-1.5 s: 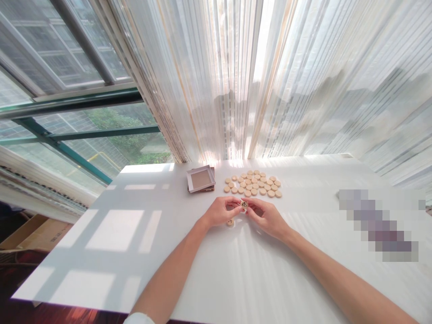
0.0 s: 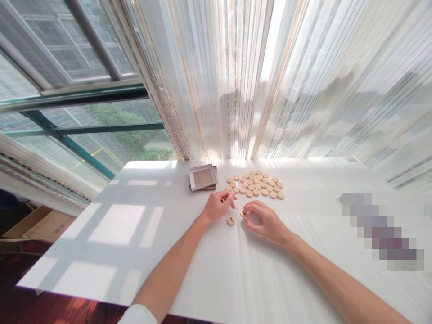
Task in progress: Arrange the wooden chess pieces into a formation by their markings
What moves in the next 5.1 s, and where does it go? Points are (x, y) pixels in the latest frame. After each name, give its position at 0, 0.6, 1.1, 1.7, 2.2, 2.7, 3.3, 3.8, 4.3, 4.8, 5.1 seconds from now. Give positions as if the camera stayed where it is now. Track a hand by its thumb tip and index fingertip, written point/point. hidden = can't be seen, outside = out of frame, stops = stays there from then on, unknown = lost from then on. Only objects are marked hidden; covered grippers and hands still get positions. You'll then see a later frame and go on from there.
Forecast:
round wooden chess piece with black marking: (242, 212) (241, 219) stops
round wooden chess piece with red marking: (250, 193) (250, 193) (250, 193) (250, 193) (248, 196) (248, 203) (244, 201) stops
left hand: (234, 194)/(236, 201) (229, 195)/(226, 204) (229, 195)/(226, 203) (229, 195)/(226, 204) (229, 195)/(226, 203) (229, 196)/(227, 203) (242, 203)/(242, 200) (243, 206)/(244, 199) (243, 205)/(245, 202) stops
right hand: (248, 218)/(244, 215) (246, 225)/(242, 223) (246, 225)/(242, 225) (255, 204)/(248, 196) (252, 207)/(245, 202) (251, 208)/(245, 205) (249, 208)/(245, 205) (248, 207)/(243, 204) stops

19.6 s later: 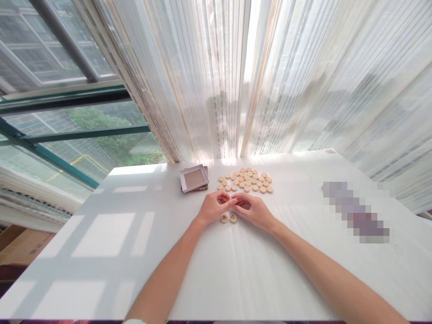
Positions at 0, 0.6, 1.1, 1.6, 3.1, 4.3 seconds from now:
round wooden chess piece with red marking: (233, 200) (232, 200) (234, 198) (234, 197) (232, 207) (231, 209)
left hand: (236, 201)/(231, 201) (233, 198)/(232, 201) (233, 201)/(233, 197) (233, 201)/(232, 196) (227, 192)/(227, 194) (226, 192)/(226, 193)
right hand: (234, 206)/(231, 199) (235, 205)/(230, 198) (236, 202)/(232, 196) (236, 202)/(232, 195) (234, 210)/(231, 208) (235, 208)/(230, 209)

